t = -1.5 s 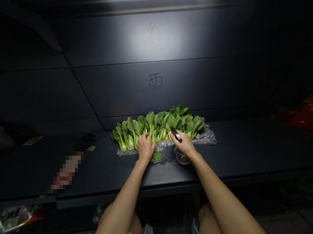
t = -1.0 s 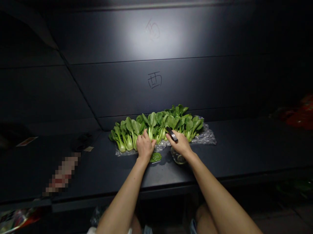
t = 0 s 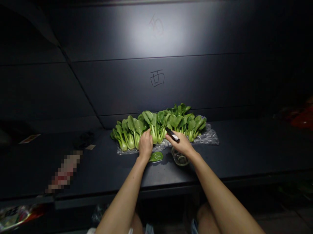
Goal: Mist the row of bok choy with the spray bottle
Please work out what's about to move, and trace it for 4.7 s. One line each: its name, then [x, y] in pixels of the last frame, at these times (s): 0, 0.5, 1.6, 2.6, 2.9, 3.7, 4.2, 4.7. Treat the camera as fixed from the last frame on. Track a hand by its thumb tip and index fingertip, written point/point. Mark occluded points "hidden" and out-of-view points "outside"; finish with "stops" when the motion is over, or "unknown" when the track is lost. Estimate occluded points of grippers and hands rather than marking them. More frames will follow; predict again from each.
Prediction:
clear spray bottle with black nozzle: [179, 150] [177, 150] [176, 148] [169, 150] stops
left hand: [150, 136]/[151, 130] [151, 136]/[149, 132] [148, 138]/[147, 132] [144, 143]/[139, 136] [148, 141]/[146, 135] [138, 137]/[139, 131] [147, 137]/[143, 133] [147, 138]/[144, 136]
right hand: [166, 136]/[168, 140] [164, 136]/[167, 141] [166, 133]/[167, 137] [157, 137]/[159, 139] stops

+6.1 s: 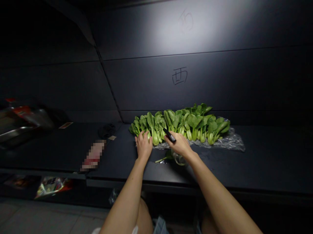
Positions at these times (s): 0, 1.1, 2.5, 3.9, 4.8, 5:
clear spray bottle with black nozzle: [178, 150] [175, 149] [176, 149] [161, 150] [170, 148] [176, 146]
bok choy with tall pale leaf: [137, 130] [137, 130] [137, 130] [137, 130] [137, 120] [153, 123]
left hand: [150, 137]/[148, 132] [156, 141]/[151, 138] [150, 136]/[150, 131] [138, 139]/[138, 132] [141, 134]/[138, 128] [153, 135]/[151, 128]
right hand: [165, 137]/[167, 140] [163, 136]/[165, 139] [164, 135]/[165, 138] [147, 138]/[150, 138] [159, 134]/[161, 137] [167, 131]/[169, 136]

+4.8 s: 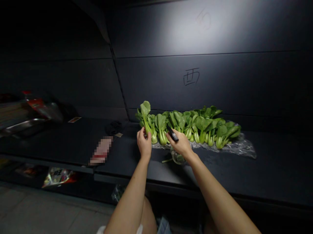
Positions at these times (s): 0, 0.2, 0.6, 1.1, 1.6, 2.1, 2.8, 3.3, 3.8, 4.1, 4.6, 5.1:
clear spray bottle with black nozzle: [178, 150] [185, 148] [191, 149] [194, 150] [194, 150] [194, 151] [186, 151] [188, 151] [188, 152] [188, 152] [195, 151] [203, 151]
bok choy with tall pale leaf: [146, 119] [161, 122] [162, 124] [166, 124] stops
left hand: [148, 133]/[145, 127] [160, 134]/[158, 128] [166, 135]/[161, 127] [166, 136]/[164, 125] [169, 138]/[166, 127] [170, 137]/[164, 126] [168, 137]/[162, 128] [163, 135]/[161, 128] [164, 135]/[163, 128] [165, 135]/[165, 128] [170, 136]/[171, 128] [184, 142]/[186, 133]
right hand: [167, 134]/[169, 138] [176, 131]/[177, 137] [182, 132]/[184, 137] [184, 132]/[186, 138] [184, 132]/[186, 138] [183, 134]/[184, 139] [174, 137]/[175, 140] [175, 136]/[176, 139] [175, 136]/[176, 138] [174, 137]/[176, 139] [183, 135]/[184, 137] [192, 134]/[193, 137]

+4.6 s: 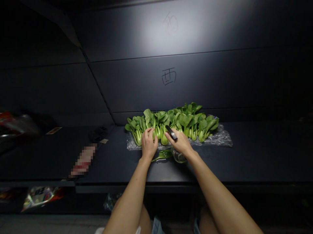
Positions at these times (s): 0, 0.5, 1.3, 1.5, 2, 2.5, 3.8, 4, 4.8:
clear spray bottle with black nozzle: [178, 148] [185, 147] [191, 147] [190, 147] [195, 147] [196, 147] [202, 147] [203, 147] [211, 148]
left hand: [155, 136]/[155, 128] [168, 141]/[170, 131] stops
right hand: [166, 133]/[167, 135] [174, 132]/[175, 134] [181, 130]/[182, 135] [180, 130]/[181, 134] [186, 129]/[186, 134] [186, 129]/[187, 134] [193, 129]/[193, 134] [194, 129]/[194, 134] [204, 129]/[202, 133]

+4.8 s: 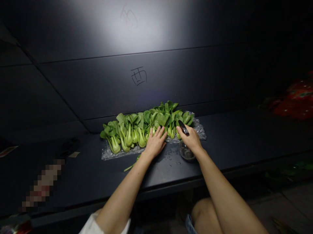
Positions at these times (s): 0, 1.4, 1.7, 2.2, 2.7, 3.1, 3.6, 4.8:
clear spray bottle with black nozzle: [186, 144] [183, 144] [180, 145] [173, 144] [167, 144] [164, 145] [161, 146] [155, 149]
left hand: [165, 142]/[167, 132] [163, 143]/[165, 133] [161, 143]/[163, 133] [153, 144]/[155, 134] [147, 144]/[148, 134] [145, 143]/[145, 133] unknown
right hand: [178, 127]/[178, 131] [175, 127]/[176, 132] [171, 128]/[172, 132] [164, 128]/[165, 131] [159, 128]/[160, 131] [155, 129]/[157, 133] [152, 130]/[154, 135] [142, 135]/[146, 138]

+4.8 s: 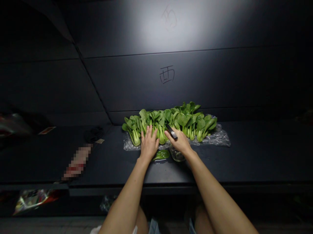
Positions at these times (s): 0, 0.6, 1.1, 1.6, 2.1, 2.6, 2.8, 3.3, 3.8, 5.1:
clear spray bottle with black nozzle: [177, 147] [174, 147] [176, 146] [175, 146] [174, 146] [172, 146] [172, 146] [172, 147] [173, 146] [166, 148]
right hand: [165, 132]/[167, 135] [164, 132]/[165, 136] [166, 130]/[167, 134] [165, 130]/[167, 134] [164, 130]/[166, 134] [162, 131]/[164, 134] [161, 131]/[163, 134] [160, 131]/[163, 134] [162, 131]/[164, 134] [153, 133]/[157, 135]

